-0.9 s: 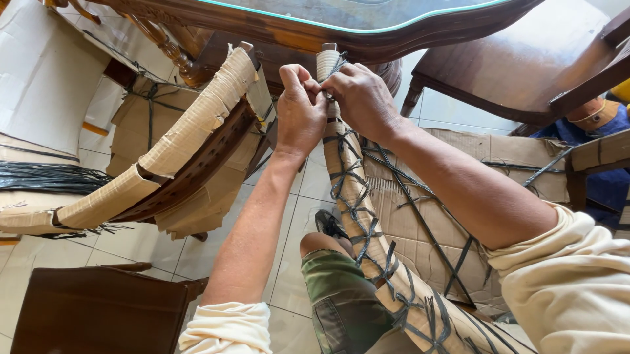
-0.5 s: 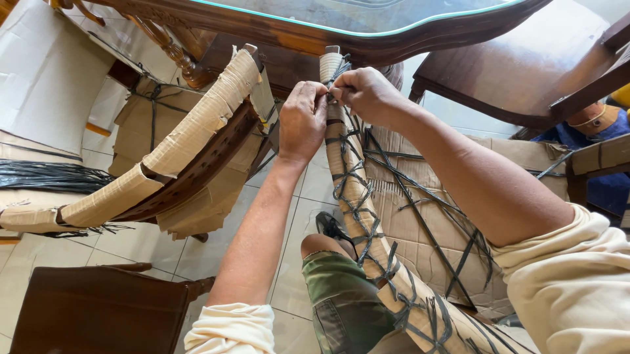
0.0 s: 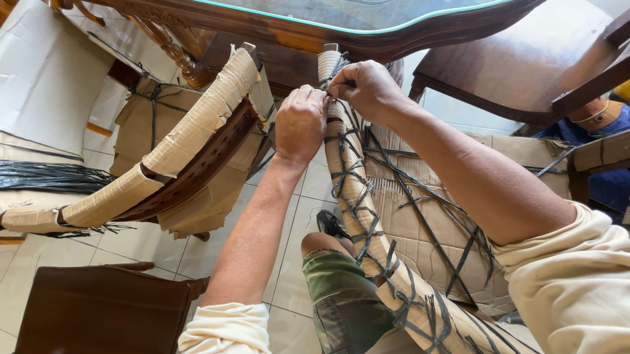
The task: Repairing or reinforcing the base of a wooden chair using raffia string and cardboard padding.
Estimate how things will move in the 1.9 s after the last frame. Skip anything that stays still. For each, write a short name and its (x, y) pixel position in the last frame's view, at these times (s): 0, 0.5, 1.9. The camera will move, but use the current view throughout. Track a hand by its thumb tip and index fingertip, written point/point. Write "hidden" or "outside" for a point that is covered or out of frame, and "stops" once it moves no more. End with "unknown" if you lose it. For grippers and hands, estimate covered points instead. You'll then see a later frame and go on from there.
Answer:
black raffia string: (329, 92) (328, 93) (301, 93)
left hand: (329, 98)/(324, 95) (313, 106)/(309, 106) (403, 117)/(393, 120)
right hand: (329, 91)/(331, 91) (341, 81)/(348, 86) (406, 195)/(406, 189)

